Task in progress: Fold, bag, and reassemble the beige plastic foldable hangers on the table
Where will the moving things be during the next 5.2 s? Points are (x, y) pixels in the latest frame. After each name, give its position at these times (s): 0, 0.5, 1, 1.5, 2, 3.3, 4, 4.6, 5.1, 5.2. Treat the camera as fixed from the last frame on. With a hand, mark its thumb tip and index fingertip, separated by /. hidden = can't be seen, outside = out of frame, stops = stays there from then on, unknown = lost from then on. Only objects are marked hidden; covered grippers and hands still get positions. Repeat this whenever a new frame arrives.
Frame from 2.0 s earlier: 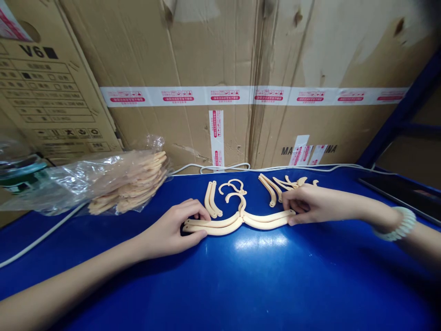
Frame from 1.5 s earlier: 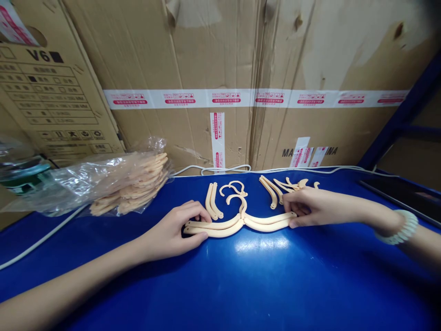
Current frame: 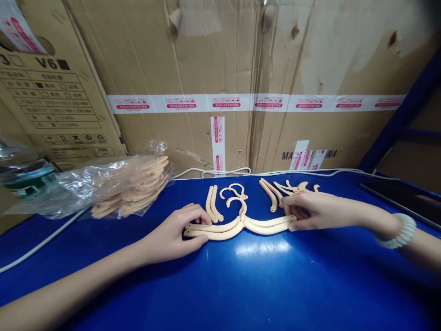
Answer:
beige hanger arm: (209, 203) (209, 203) (209, 203) (209, 203) (209, 203) (209, 203) (198, 203) (210, 201) (199, 226) (199, 230)
beige hanger hook: (227, 189) (227, 189) (227, 189) (227, 189) (227, 189) (227, 189) (240, 176) (256, 185) (267, 197) (274, 202)
left hand: (204, 235)/(209, 230) (203, 234)/(209, 230) (201, 220)/(206, 220) (196, 208)/(204, 212) (195, 209)/(205, 209) (194, 211)/(212, 211) (196, 209)/(202, 216) (211, 217)/(214, 213) (224, 240)/(213, 237) (225, 246)/(212, 244)
right hand: (287, 229)/(295, 224) (288, 228)/(295, 223) (283, 213)/(286, 210) (282, 206)/(293, 211) (283, 194)/(303, 200) (246, 198)/(236, 199) (250, 179)/(248, 180) (273, 196)/(263, 195) (260, 229)/(259, 221) (259, 237)/(262, 233)

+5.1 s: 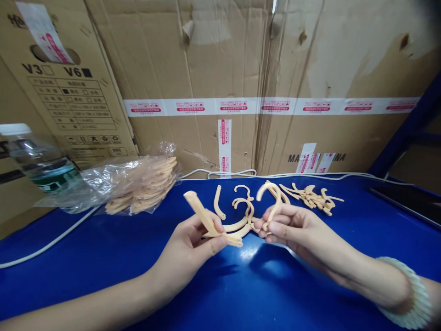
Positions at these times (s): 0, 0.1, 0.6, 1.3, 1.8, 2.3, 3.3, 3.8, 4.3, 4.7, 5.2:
beige hanger arm: (208, 223) (208, 227) (209, 258) (210, 270) (215, 259) (219, 244) (209, 231) (208, 230) (209, 232) (215, 239) (218, 235)
beige hanger hook: (274, 198) (281, 203) (273, 225) (269, 228) (270, 233) (265, 234) (244, 216) (243, 216) (234, 228) (238, 231) (244, 234)
beige hanger arm: (276, 197) (276, 197) (276, 197) (276, 197) (276, 197) (276, 197) (271, 192) (256, 191) (263, 209) (266, 228) (268, 232)
left hand: (231, 238)/(221, 235) (232, 244)/(220, 242) (238, 258)/(229, 272) (239, 265)/(231, 281) (243, 270)/(227, 273) (244, 264)/(230, 251) (244, 251)/(228, 239) (245, 255)/(228, 243) (244, 260)/(229, 247) (249, 269)/(239, 256) (248, 269)/(241, 253)
right hand: (266, 229)/(266, 221) (266, 236)/(268, 233) (259, 259)/(258, 251) (252, 260)/(258, 256) (248, 266)/(257, 258) (246, 268)/(249, 260) (279, 204)/(273, 210) (282, 193)/(271, 188) (255, 241)/(252, 225) (250, 264)/(251, 259) (249, 280)/(251, 266)

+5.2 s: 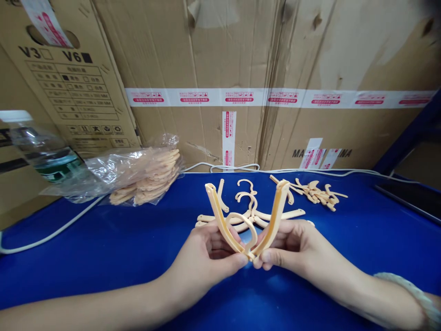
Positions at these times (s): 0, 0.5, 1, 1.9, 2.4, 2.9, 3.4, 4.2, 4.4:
beige hanger arm: (223, 226) (203, 221) (226, 234) (233, 233) (232, 230) (225, 230) stops
beige hanger hook: (249, 226) (241, 196) (252, 199) (251, 197) stops
beige hanger arm: (275, 223) (283, 219) (285, 229) (278, 229) (277, 227) (284, 232) (283, 233) (279, 225) (279, 225)
left hand: (253, 259)/(246, 244) (240, 233)/(224, 229) (208, 202)/(201, 212) (223, 232)/(230, 237) (223, 230)/(230, 230) (223, 231)/(233, 230) (234, 260)/(245, 256) (237, 256)/(243, 256) (237, 257)/(242, 256)
right hand: (255, 270)/(257, 257) (266, 235)/(271, 226) (295, 233)/(299, 228) (281, 229)/(279, 219) (282, 228)/(279, 217) (287, 201)/(289, 197) (303, 235)/(307, 229) (305, 220)/(308, 219) (305, 221)/(310, 219)

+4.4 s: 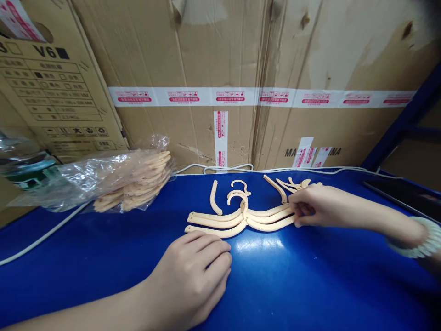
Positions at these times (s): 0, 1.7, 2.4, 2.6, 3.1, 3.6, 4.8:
beige hanger arm: (213, 198) (213, 198) (213, 198) (213, 198) (198, 198) (220, 234) (215, 247)
beige hanger hook: (243, 183) (243, 183) (243, 183) (243, 183) (250, 179) (252, 210) (263, 212)
left hand: (229, 264)/(235, 262) (224, 250)/(236, 245) (199, 199)/(217, 201) (199, 200)/(218, 200) (197, 193)/(203, 198) (228, 237)/(238, 247) (231, 245)/(223, 249)
right hand: (298, 221)/(303, 219) outside/(322, 311) (268, 196)/(267, 196) (259, 195)/(250, 189) (251, 181)/(248, 182) (260, 224)/(252, 217) (253, 238)/(254, 241)

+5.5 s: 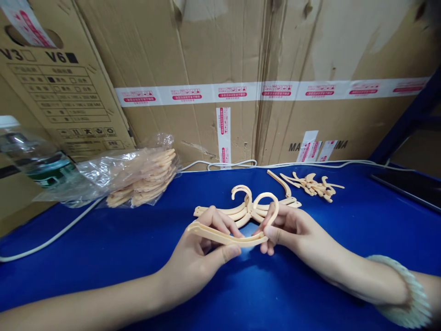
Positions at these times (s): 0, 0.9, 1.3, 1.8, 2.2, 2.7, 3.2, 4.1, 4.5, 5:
beige hanger arm: (225, 239) (215, 216) (213, 213) (215, 213) (215, 215) (215, 215) (215, 218) (210, 216) (214, 220) (215, 217)
beige hanger hook: (274, 204) (240, 203) (238, 202) (239, 201) (240, 203) (241, 206) (240, 219) (233, 210) (236, 209) (240, 208)
beige hanger arm: (283, 182) (283, 182) (280, 178) (275, 183) (290, 161) (257, 195) (271, 211) (276, 207) (274, 211) (280, 212)
left hand: (243, 245)/(229, 246) (246, 242)/(230, 225) (246, 237)/(230, 223) (246, 237)/(232, 225) (246, 239)/(231, 229) (246, 247)/(231, 230) (247, 251)/(232, 232) (246, 242)/(224, 229) (250, 252)/(232, 235) (248, 245)/(229, 229)
right hand: (256, 229)/(266, 229) (276, 190)/(274, 189) (287, 189)/(283, 195) (279, 191)/(268, 192) (295, 163)/(290, 162) (263, 216)/(262, 211) (255, 239)/(253, 234) (257, 236)/(257, 229) (254, 244)/(254, 236) (250, 245)/(259, 237)

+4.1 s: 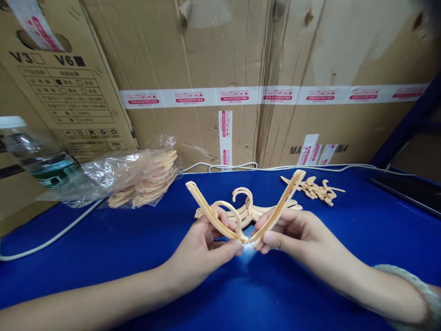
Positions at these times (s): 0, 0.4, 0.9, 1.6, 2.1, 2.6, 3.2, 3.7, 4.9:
beige foldable hanger: (250, 213) (250, 213) (250, 213) (250, 213) (253, 213) (242, 196) (238, 182) stops
beige foldable hanger: (249, 207) (249, 207) (249, 207) (249, 207) (252, 206) (242, 191) (237, 178) stops
beige hanger arm: hidden hidden hidden (227, 230) (242, 224) (228, 205) (224, 187) (222, 184) (222, 184)
beige hanger arm: (283, 226) (283, 226) (283, 226) (283, 226) (278, 225) (252, 201) (255, 187) stops
beige hanger arm: (212, 218) (217, 221) (217, 219) (231, 251) (244, 238) (228, 212) (224, 193) stops
beige hanger hook: (235, 212) (238, 211) (242, 210) (255, 215) (249, 207) (240, 186) (235, 171) stops
beige hanger arm: (278, 210) (276, 213) (282, 214) (292, 251) (276, 238) (252, 207) (256, 192) stops
pile of small beige clips: (316, 189) (316, 189) (316, 189) (316, 189) (316, 189) (316, 189) (316, 189) (303, 171) (297, 175)
left hand: (248, 244)/(226, 231) (252, 254)/(234, 237) (250, 248)/(231, 231) (216, 218)/(215, 218) (240, 260)/(247, 242) (227, 215)/(224, 194) (223, 199)/(222, 179) (221, 200)/(224, 184) (213, 200)/(220, 192)
right hand: (259, 238)/(259, 231) (256, 246)/(256, 239) (252, 247)/(261, 240) (300, 248)/(293, 234) (283, 236)/(276, 218) (252, 208)/(251, 187) (275, 185)/(270, 169) (291, 181)/(283, 174) (298, 169)/(292, 171)

